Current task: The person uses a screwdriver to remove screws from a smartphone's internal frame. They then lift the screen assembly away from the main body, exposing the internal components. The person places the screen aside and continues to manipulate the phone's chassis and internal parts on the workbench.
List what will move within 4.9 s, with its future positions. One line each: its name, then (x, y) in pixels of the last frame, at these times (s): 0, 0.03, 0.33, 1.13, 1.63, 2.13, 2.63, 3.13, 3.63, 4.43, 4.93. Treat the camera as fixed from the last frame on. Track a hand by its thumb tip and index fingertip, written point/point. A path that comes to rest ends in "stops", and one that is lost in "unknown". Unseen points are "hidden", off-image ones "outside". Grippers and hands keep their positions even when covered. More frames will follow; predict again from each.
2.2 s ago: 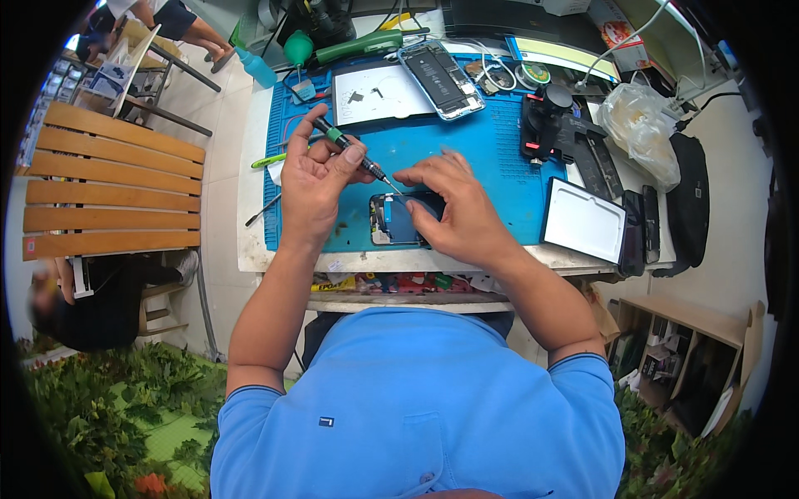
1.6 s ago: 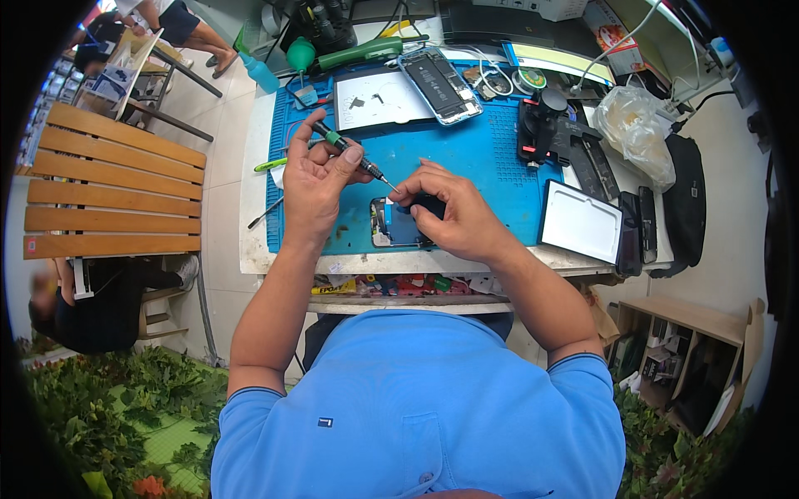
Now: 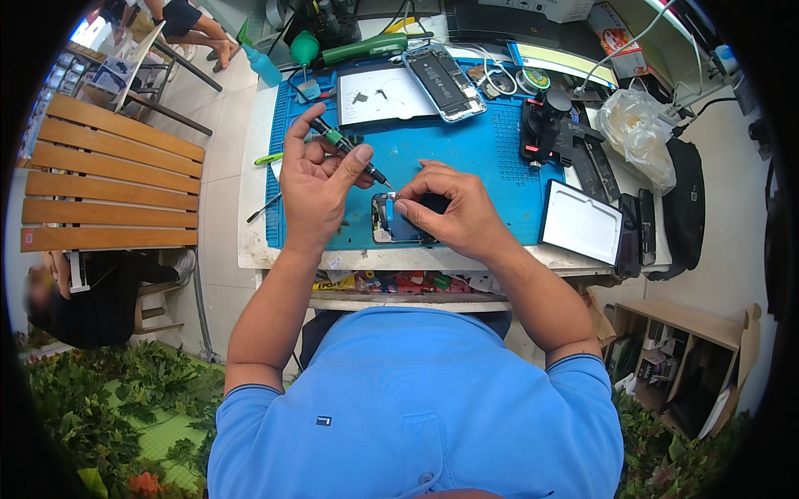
black and green precision screwdriver: (351, 152) (351, 152) (350, 153) (349, 158) (346, 160) (349, 161) (350, 163) (356, 171) (361, 179) (350, 154) (347, 150)
left hand: (366, 147)/(325, 108) (366, 147)/(325, 108) (365, 148)/(324, 108) (370, 167)/(312, 114) (364, 170)/(303, 115) (373, 176)/(312, 117) (371, 176)/(318, 122) (378, 180)/(343, 133) (381, 186)/(353, 144) (369, 147)/(331, 109) (375, 140)/(330, 107)

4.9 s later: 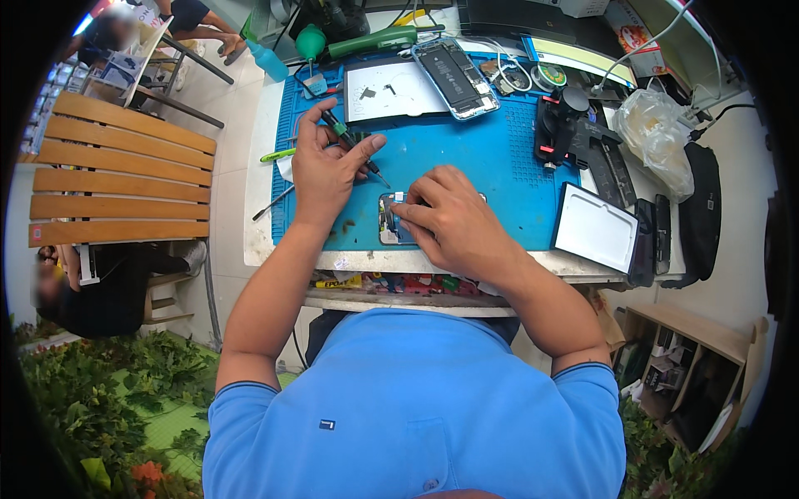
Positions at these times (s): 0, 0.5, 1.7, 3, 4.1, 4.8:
black and green precision screwdriver: (355, 147) (353, 148) (363, 180) (355, 155) stops
left hand: (383, 138)/(337, 103) (380, 137)/(334, 103) (393, 187)/(356, 149) (384, 150)/(334, 104) (360, 143)/(314, 103) (368, 153)/(315, 104)
right hand: (410, 224)/(397, 209) (410, 223)/(400, 212) (410, 224)/(400, 210) (411, 223)/(399, 210) (408, 203)/(418, 187) (409, 201)/(415, 194)

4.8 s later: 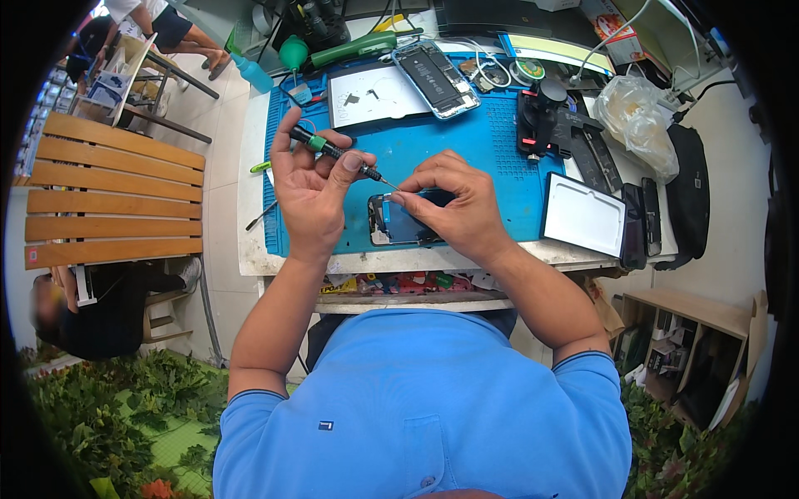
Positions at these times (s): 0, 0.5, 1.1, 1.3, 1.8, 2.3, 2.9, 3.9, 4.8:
black and green precision screwdriver: (342, 157) (337, 157) (334, 157) (333, 160) (344, 170) (349, 177) (353, 180) (365, 191) (312, 152)
left hand: (355, 157)/(301, 112) (356, 159)/(293, 111) (354, 160)/(287, 113) (355, 166)/(281, 115) (367, 180)/(310, 133) (375, 186)/(331, 141) (379, 186)/(340, 142) (393, 199)/(369, 163) (327, 141)/(274, 112)
right hand: (397, 201)/(402, 194) (395, 207)/(399, 197) (396, 207)/(399, 196) (397, 208)/(399, 194) (391, 235)/(396, 201) (393, 238)/(390, 209) (384, 250)/(389, 208) (387, 252)/(392, 209) (427, 241)/(415, 189)

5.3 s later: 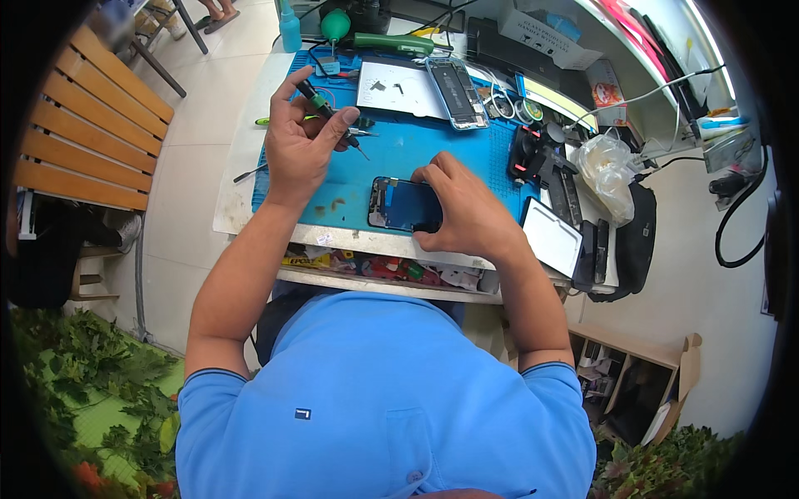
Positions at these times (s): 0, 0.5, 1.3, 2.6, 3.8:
black and green precision screwdriver: (331, 116) (343, 119) (364, 128) (331, 81) (296, 188)
left hand: (353, 111)/(311, 71) (364, 113)/(326, 75) (394, 123)/(355, 89) (351, 68)/(305, 36) (305, 201)/(316, 155)
right hand: (422, 232)/(419, 182) (422, 235)/(420, 184) (418, 241)/(421, 188) (413, 224)/(417, 173) (454, 239)/(451, 187)

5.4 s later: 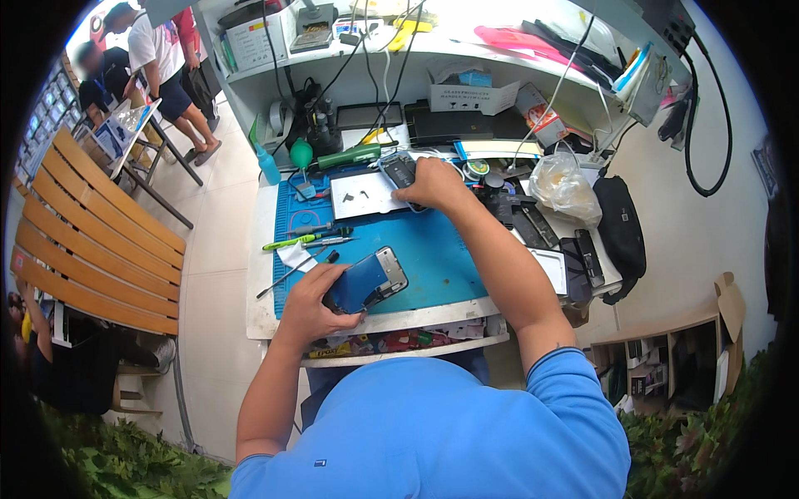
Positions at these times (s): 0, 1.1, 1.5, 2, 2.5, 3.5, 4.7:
black phone screen assembly: (365, 283) (278, 243) (297, 244) (371, 265) (370, 276) (377, 310) (375, 304)
open phone body with exposed battery: (407, 178) (419, 269) stops
left hand: (358, 315)/(347, 268) (243, 267)/(313, 236) (262, 260)/(334, 247) (284, 258)/(362, 283) (338, 261)/(339, 250) (354, 284)/(355, 271) (349, 279)/(351, 261)
right hand: (398, 197)/(421, 179) (432, 291)/(422, 245) (412, 264)/(383, 213) (396, 289)/(373, 237) (364, 288)/(378, 234) (386, 283)/(364, 272) (386, 284)/(367, 276)

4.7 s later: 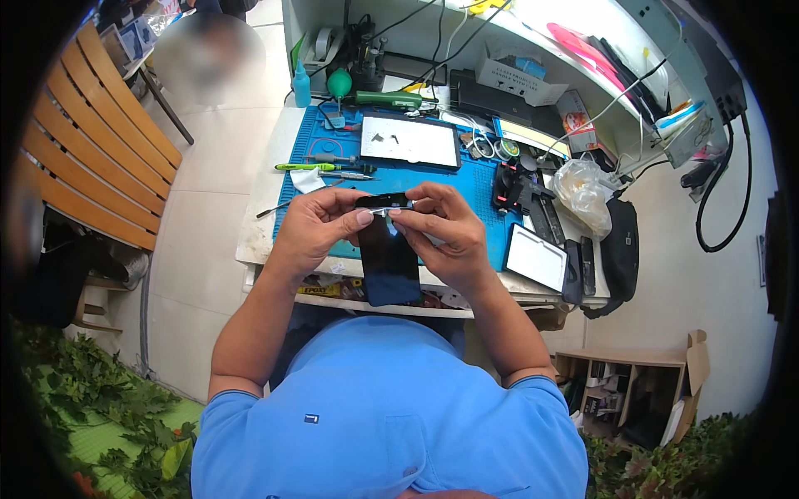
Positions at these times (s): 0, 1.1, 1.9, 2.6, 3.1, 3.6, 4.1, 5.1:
black phone screen assembly: (388, 248) (394, 254) (337, 270) (359, 261) (364, 277) (289, 248) (294, 192) (315, 199)
open phone body with exposed battery: (433, 226) (433, 226) (433, 226) (433, 226) (433, 226) (428, 232) (408, 238) (406, 240)
left hand: (368, 215)/(371, 198) (382, 219)/(383, 209) (307, 208)/(325, 207) (348, 240)/(335, 180) (352, 261)/(369, 231) (314, 254)/(291, 200) (321, 240)/(313, 185) (337, 243)/(330, 193)
right hand: (403, 231)/(390, 216) (411, 199)/(418, 215) (389, 329)/(345, 295) (375, 328)/(356, 288) (403, 301)/(392, 287) (450, 262)/(454, 220) (434, 264)/(433, 227) (435, 267)/(428, 235)

